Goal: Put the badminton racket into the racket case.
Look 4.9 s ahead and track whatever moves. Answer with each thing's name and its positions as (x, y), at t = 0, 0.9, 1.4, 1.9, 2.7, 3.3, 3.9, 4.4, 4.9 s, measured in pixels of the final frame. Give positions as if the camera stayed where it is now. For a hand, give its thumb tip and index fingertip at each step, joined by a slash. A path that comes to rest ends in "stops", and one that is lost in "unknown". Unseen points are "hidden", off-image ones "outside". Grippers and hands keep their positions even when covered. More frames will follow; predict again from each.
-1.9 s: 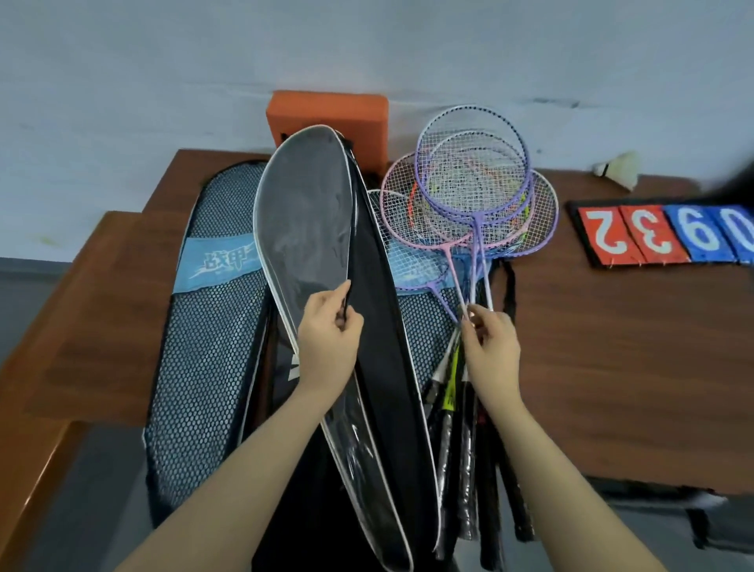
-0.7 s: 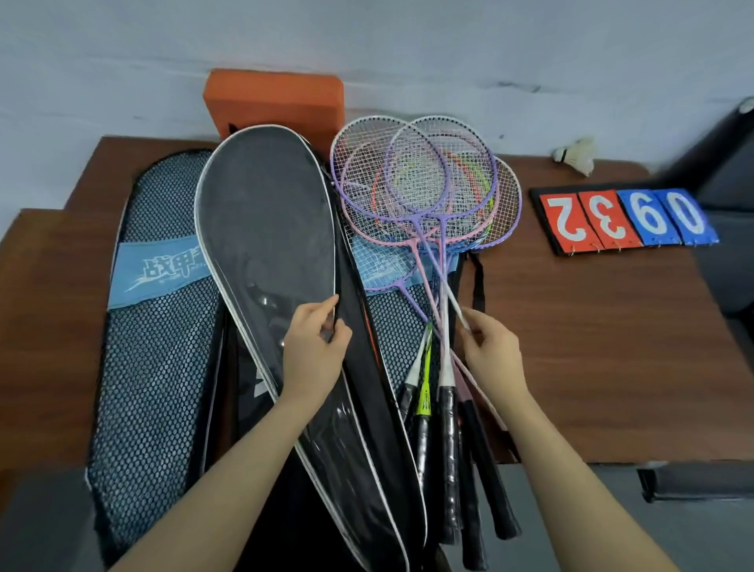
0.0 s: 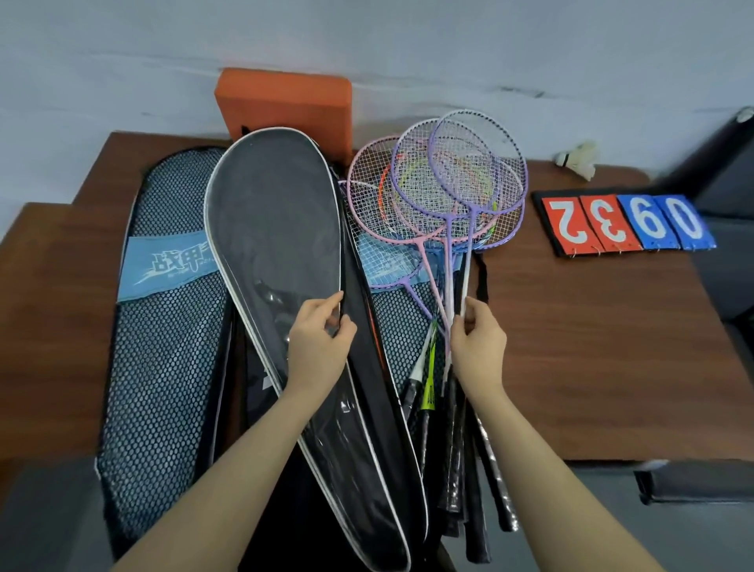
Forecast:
clear-front black racket case: (306, 311) (307, 300) (308, 314) (329, 313) (294, 327) (256, 325) (273, 353) (275, 372) (250, 380)
pair of purple badminton rackets: (461, 217) (453, 214) (445, 264) (437, 340) (290, 261) (264, 253) (278, 291) (283, 300) (241, 321)
left hand: (347, 315)/(341, 287) (348, 315)/(345, 285) (336, 306)/(326, 289) (365, 302)/(351, 281) (295, 340)/(293, 310) (309, 338)/(302, 310) (341, 480)/(301, 434) (327, 486)/(313, 456) (320, 491)/(307, 457)
right hand: (461, 316)/(465, 299) (451, 281)/(466, 250) (472, 354)/(474, 312) (480, 422)/(470, 378) (321, 335)/(325, 308) (347, 361)/(346, 345) (384, 528)/(388, 433) (418, 502)/(424, 456) (361, 551)/(377, 497)

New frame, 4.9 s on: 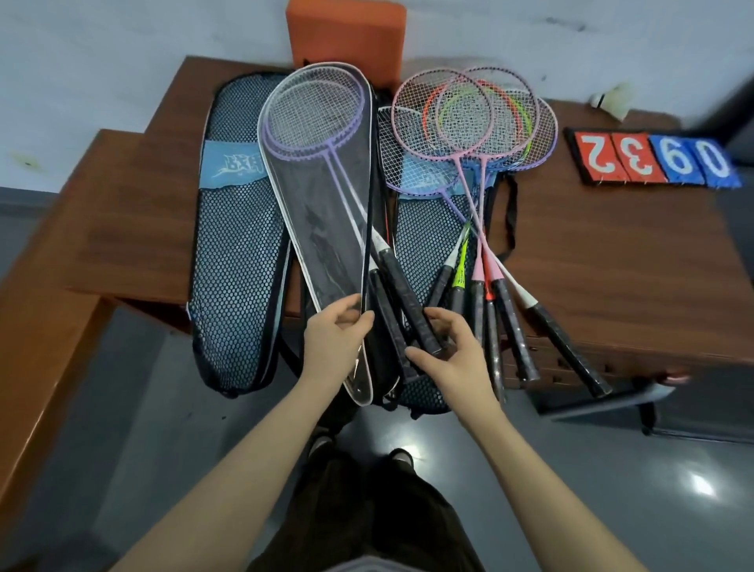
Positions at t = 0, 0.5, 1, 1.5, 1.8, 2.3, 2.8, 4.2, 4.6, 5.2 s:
clear-front black racket case: (324, 218) (318, 214) (316, 218) (322, 220) (328, 221) (343, 226) (350, 225) (296, 229) (287, 212) (270, 177)
pair of purple badminton rackets: (329, 152) (320, 145) (318, 148) (315, 152) (316, 155) (332, 162) (334, 158) (280, 195) (283, 197) (267, 178)
left hand: (374, 312)/(362, 292) (359, 294)/(366, 273) (347, 290)/(336, 266) (374, 358)/(360, 305) (388, 363)/(370, 327) (408, 356)/(387, 324) (375, 281)/(369, 266) (263, 220)/(255, 210) (294, 139)/(298, 127) (287, 91)/(300, 91)
right hand: (406, 350)/(421, 312) (388, 362)/(394, 312) (403, 342)/(394, 315) (385, 341)/(391, 313) (392, 335)/(400, 305) (411, 338)/(412, 309) (413, 285)/(427, 262) (340, 202)/(348, 187) (316, 139)/(331, 133) (297, 126)/(303, 120)

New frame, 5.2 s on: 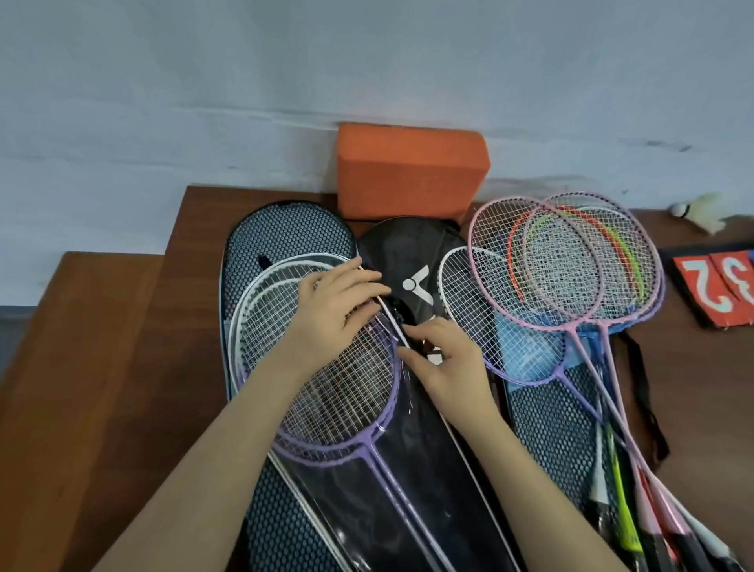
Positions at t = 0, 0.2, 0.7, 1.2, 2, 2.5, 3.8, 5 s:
clear-front black racket case: (371, 442) (371, 450) (366, 462) (363, 466) (372, 462) (391, 477) (435, 530) (475, 522)
pair of purple badminton rackets: (366, 446) (368, 455) (363, 468) (352, 452) (351, 431) (363, 434) (390, 465) (438, 488)
left hand: (377, 301)/(387, 286) (381, 304)/(387, 298) (366, 310)/(374, 299) (349, 292)/(353, 282) (402, 336)/(408, 336) (474, 449)/(484, 431) (530, 536)/(518, 527) (605, 543)/(603, 538)
right hand: (396, 350)/(398, 334) (401, 346)/(405, 336) (409, 328)/(400, 321) (441, 378)/(433, 376) (486, 437)/(473, 429) (510, 472)/(495, 464) outside outside

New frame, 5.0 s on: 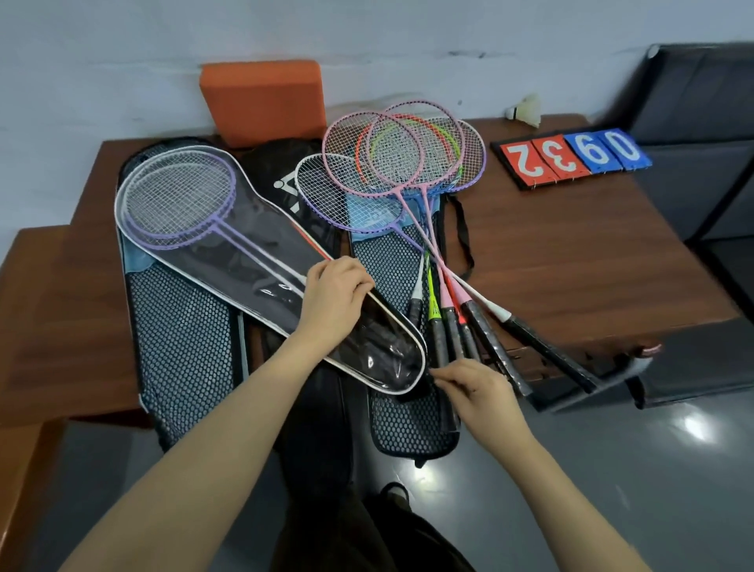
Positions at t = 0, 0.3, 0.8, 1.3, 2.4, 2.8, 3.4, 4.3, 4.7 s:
clear-front black racket case: (259, 259) (256, 257) (263, 267) (249, 292) (114, 286) (115, 284) (113, 280) (120, 282) (119, 284)
pair of purple badminton rackets: (217, 224) (219, 226) (223, 227) (214, 237) (117, 222) stops
blue mesh racket case: (183, 318) (183, 318) (183, 318) (183, 318) (183, 318) (183, 318) (183, 318) (207, 299) (184, 298)
left hand: (368, 281)/(372, 283) (366, 300)/(371, 290) (305, 334)/(267, 318) (261, 338)/(226, 320) (51, 346)/(40, 314) (116, 339)/(106, 308) (83, 306)/(98, 290) (126, 326)/(112, 295) (131, 327)/(119, 297)
right hand: (438, 382)/(428, 374) (423, 359)/(421, 350) (340, 285)/(337, 258) (306, 313)/(309, 279) (109, 340)/(116, 311) (180, 318)/(221, 292) (102, 332)/(95, 319) (224, 304)/(240, 277) (203, 295)/(208, 269)

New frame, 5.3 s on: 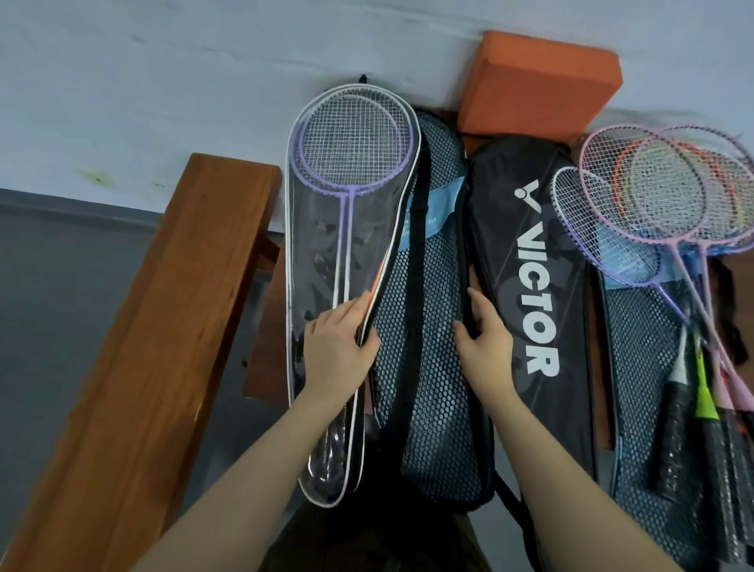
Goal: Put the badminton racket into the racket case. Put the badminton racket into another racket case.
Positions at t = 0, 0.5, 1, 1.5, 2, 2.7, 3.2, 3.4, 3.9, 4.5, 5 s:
clear-front black racket case: (344, 265) (339, 272) (332, 276) stops
blue mesh racket case: (434, 313) (466, 316) (533, 322) (690, 359) outside (651, 347) (651, 356) (637, 352) (624, 352) (649, 354) (646, 357)
left hand: (373, 328)/(367, 290) (374, 313)/(368, 299) (489, 302)/(439, 267) (591, 290)/(567, 244) (745, 236)/(718, 172) (684, 321)/(634, 286) (649, 321)/(633, 288) (609, 326)/(614, 284) (613, 303)/(620, 266) (648, 322)/(659, 287) (658, 320)/(656, 286)
right hand: (459, 321)/(470, 287) (505, 290)/(512, 253) (615, 302)/(620, 261) outside outside (686, 335)/(701, 310) (680, 352)/(687, 335) (698, 350)/(688, 325) (670, 339)/(665, 312) (735, 337)/(733, 320) (725, 360)/(720, 361)

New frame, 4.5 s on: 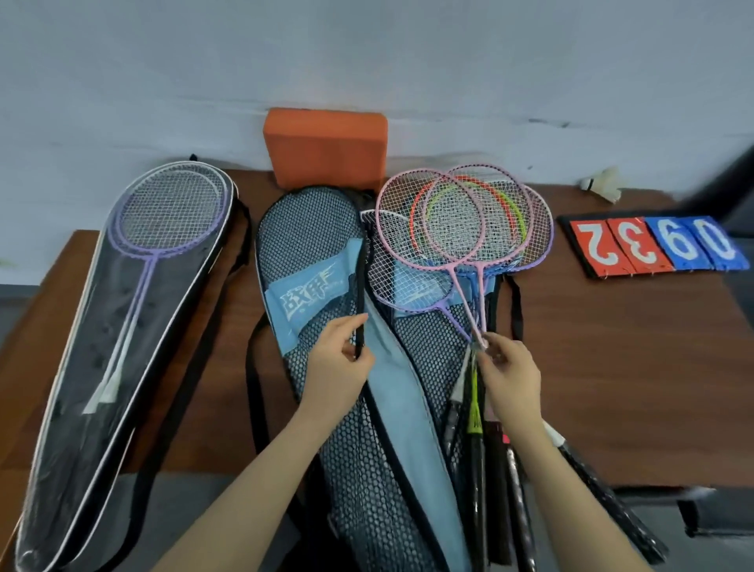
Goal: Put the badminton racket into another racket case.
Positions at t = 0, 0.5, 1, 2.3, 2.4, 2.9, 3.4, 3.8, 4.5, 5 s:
blue mesh racket case: (359, 377) (370, 380) (370, 371) (367, 365) (370, 369) (387, 349) (408, 352) (403, 363) (387, 379) (353, 374)
pair of pink badminton rackets: (465, 268) (466, 269) (489, 257) (485, 268) (491, 267) (474, 322) (471, 338) (454, 345) (435, 365) (383, 330)
left hand: (365, 346)/(369, 313) (385, 344)/(383, 312) (384, 336)/(382, 308) (376, 334)/(374, 308) (381, 332)/(378, 306) (403, 300)/(388, 274) (418, 305)/(423, 270) (411, 321)/(420, 281) (399, 335)/(405, 288) (374, 368)/(372, 324)
right hand: (480, 350)/(482, 334) (493, 373)/(494, 375) (505, 357)/(505, 342) (506, 339)/(508, 313) (509, 342)/(512, 315) (526, 403)/(516, 374) (540, 416)/(527, 391) (527, 418)/(516, 392) (508, 424)/(493, 407) (428, 391)/(425, 374)

